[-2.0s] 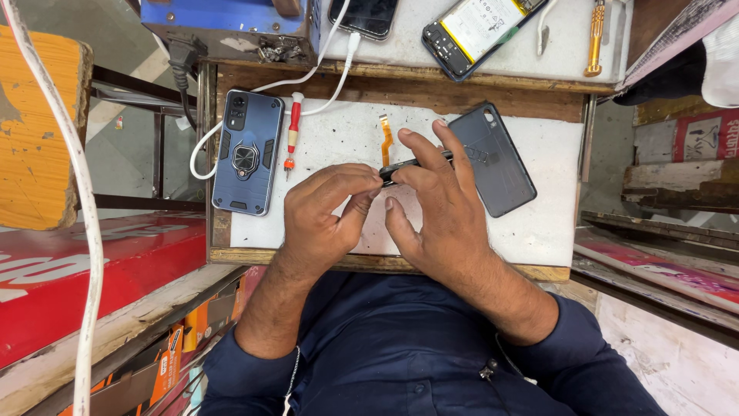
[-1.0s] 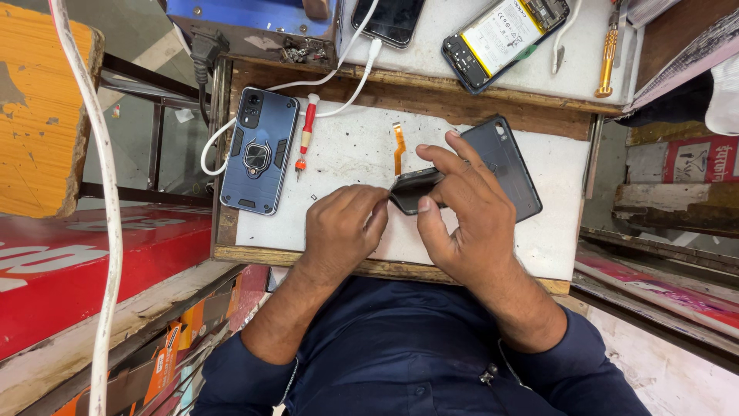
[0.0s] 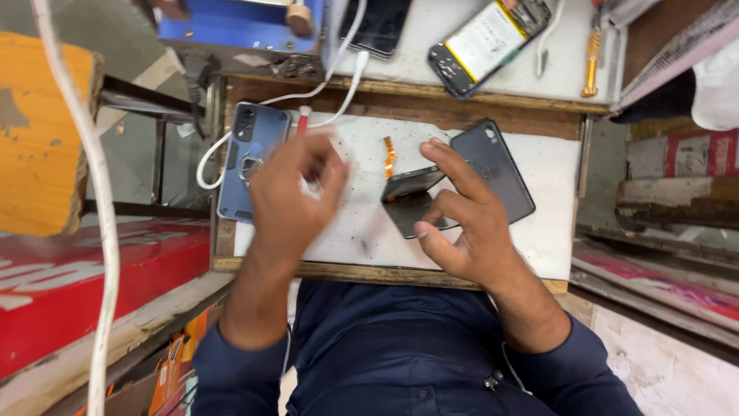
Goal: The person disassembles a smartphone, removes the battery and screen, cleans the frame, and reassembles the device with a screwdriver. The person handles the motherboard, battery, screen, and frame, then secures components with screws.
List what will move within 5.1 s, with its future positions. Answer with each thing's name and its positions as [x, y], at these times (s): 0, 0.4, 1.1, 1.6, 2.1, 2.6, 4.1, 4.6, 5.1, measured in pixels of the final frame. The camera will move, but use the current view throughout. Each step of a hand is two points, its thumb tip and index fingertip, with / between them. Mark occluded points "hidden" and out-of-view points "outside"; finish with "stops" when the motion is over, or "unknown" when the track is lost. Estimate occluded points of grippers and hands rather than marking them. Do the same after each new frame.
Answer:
black phone frame with grey metal plate: [418, 181] [418, 170] [446, 157] [427, 172] [415, 179] [405, 185] [421, 177] stops
phone screen panel with orange flex cable: [416, 215] [419, 229] [335, 246] [315, 242] [310, 237] [302, 242] [334, 230] [320, 234] [391, 253]
left hand: [340, 152]/[329, 137] [393, 250]/[404, 239] [299, 244]/[304, 246] [274, 232]/[283, 235] [260, 226]/[272, 229] [264, 223]/[275, 226] [300, 200]/[307, 206] [271, 216]/[280, 219] [359, 222]/[367, 209]
right hand: [420, 225]/[433, 226] [448, 191]/[431, 166] [476, 163]/[500, 125] [454, 177]/[478, 140] [440, 185]/[458, 148] [427, 195]/[438, 160] [380, 191]/[383, 190] [385, 198]/[382, 199] [426, 244]/[410, 225]

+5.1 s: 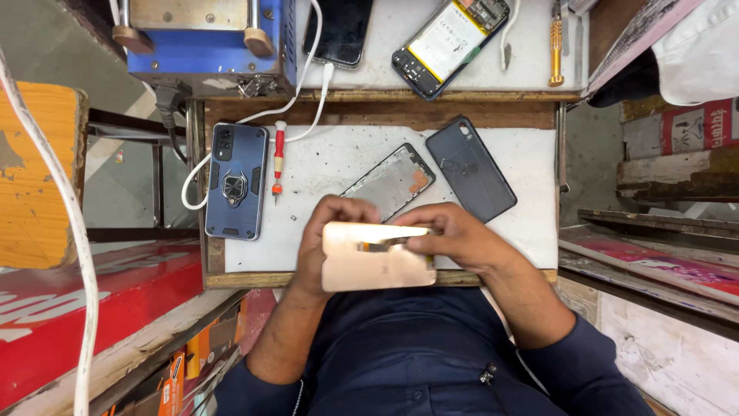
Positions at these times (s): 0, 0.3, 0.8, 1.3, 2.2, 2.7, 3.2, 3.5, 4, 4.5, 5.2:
black phone frame with grey metal plate: [387, 187] [387, 187] [385, 190] [373, 209] [370, 205] [373, 203] [370, 204] [370, 204] [351, 206] [345, 206] [343, 205]
phone screen panel with orange flex cable: [378, 257] [527, 137] [521, 158] stops
left hand: [343, 229]/[350, 216] [320, 209]/[323, 194] [381, 239]/[370, 198] [343, 220]/[340, 186] [281, 133]/[266, 116] [352, 211]/[355, 202] [396, 235]/[394, 229] [391, 209]/[391, 201] [416, 203]/[414, 202] [417, 198]/[414, 195] [417, 196]/[409, 193]
right hand: [413, 244]/[397, 226] [548, 162]/[551, 149] [554, 175]/[561, 157] [406, 248]/[406, 198] [412, 224]/[420, 189] [409, 229]/[408, 207] [405, 235]/[406, 226] [407, 249]/[405, 237] [396, 259]/[397, 244] stops

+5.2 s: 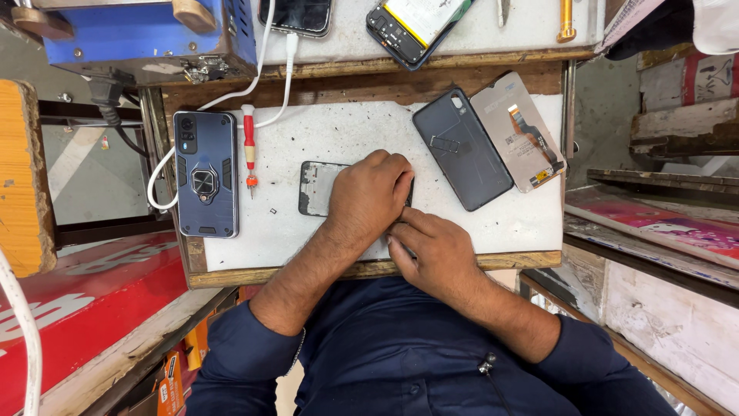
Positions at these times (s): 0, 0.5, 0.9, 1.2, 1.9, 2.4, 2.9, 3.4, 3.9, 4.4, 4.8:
black phone frame with grey metal plate: [329, 190] [352, 195] [353, 195] [353, 193] [346, 203] stops
left hand: [410, 174]/[402, 171] [384, 170]/[375, 176] [311, 172]/[301, 179] [307, 170]/[299, 175] [299, 163]/[294, 157] [307, 163]/[300, 159] [307, 164]/[301, 160] [313, 165]/[309, 162] stops
right hand: [392, 241]/[393, 232] [390, 240]/[385, 226] [389, 239]/[383, 223] [393, 232]/[394, 184] [365, 247]/[392, 216] [365, 249]/[393, 222] stops

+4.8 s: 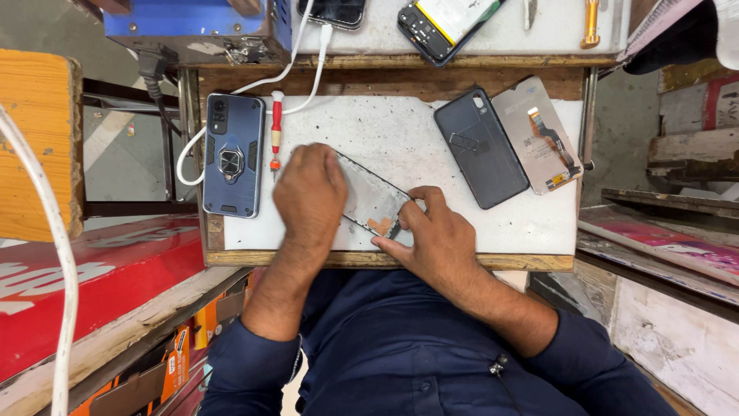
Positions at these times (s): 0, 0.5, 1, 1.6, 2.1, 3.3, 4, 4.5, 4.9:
black phone frame with grey metal plate: [368, 196] [370, 197] [361, 194] [367, 193] [377, 193] [370, 194] [356, 182] [358, 172] [366, 180]
left hand: [331, 155]/[328, 155] [340, 158]/[336, 158] [359, 168]/[357, 170] [331, 153]/[325, 154] [371, 173]/[368, 175] [342, 159]/[335, 158] [406, 197]/[399, 201] [406, 204]/[406, 199] [334, 141]/[333, 134]
right hand: [378, 242]/[409, 223] [378, 243]/[409, 222] [381, 242]/[409, 221] [394, 246]/[425, 184] [402, 243]/[423, 187] [387, 248]/[417, 219] [411, 251]/[419, 213] [413, 254]/[418, 214] [414, 244]/[417, 212]

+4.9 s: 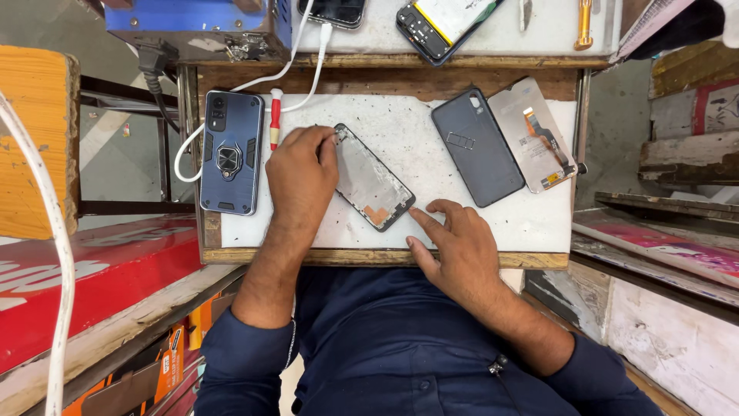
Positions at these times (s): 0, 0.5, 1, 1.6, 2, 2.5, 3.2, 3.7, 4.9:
black phone frame with grey metal plate: [364, 178] [367, 179] [357, 172] [360, 176] [358, 174] [357, 172] [371, 181] [375, 180] [381, 176]
left hand: [332, 139]/[331, 133] [335, 132]/[331, 129] [376, 184]/[376, 180] [352, 193]/[343, 189] [313, 195]/[299, 195] [321, 201]/[316, 197] [351, 146]/[348, 138] [355, 132]/[351, 130] [363, 134]/[360, 134]
right hand: [412, 242]/[414, 210] [402, 256]/[397, 225] [402, 257]/[399, 228] [413, 251]/[408, 227] [391, 216]/[390, 188] [364, 182]/[369, 112] [380, 189]/[383, 162] [379, 195]/[390, 172] [380, 200]/[393, 176]

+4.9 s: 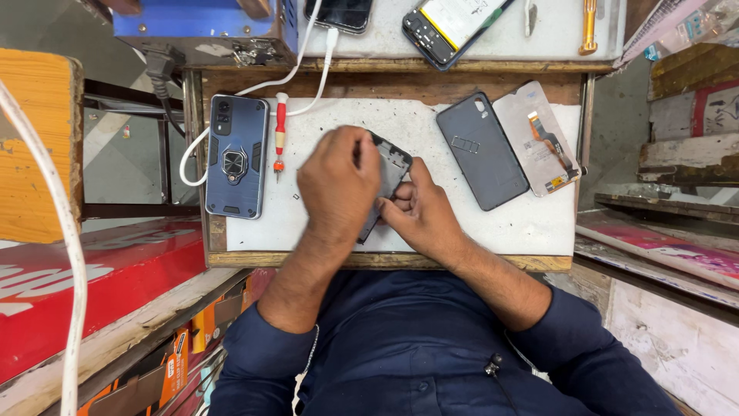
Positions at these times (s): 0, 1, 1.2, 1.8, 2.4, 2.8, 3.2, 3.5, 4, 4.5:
black phone frame with grey metal plate: [385, 179] [371, 178] [369, 180] [363, 179] [381, 172] [377, 169] [369, 176] [370, 162] [369, 175] [375, 178]
left hand: [367, 138]/[364, 138] [402, 169]/[402, 164] [402, 158]/[398, 153] [409, 164]/[404, 160] [328, 194]/[321, 193] [331, 203]/[332, 189] outside outside [351, 216]/[359, 207] [339, 146]/[337, 139]
right hand: [383, 203]/[396, 179] [381, 203]/[394, 174] [384, 205]/[395, 173] [385, 201]/[397, 170] [404, 193]/[414, 149] [425, 198]/[421, 187] [412, 183]/[361, 141] [392, 196]/[377, 134] [406, 225]/[405, 193] [404, 236]/[404, 207]

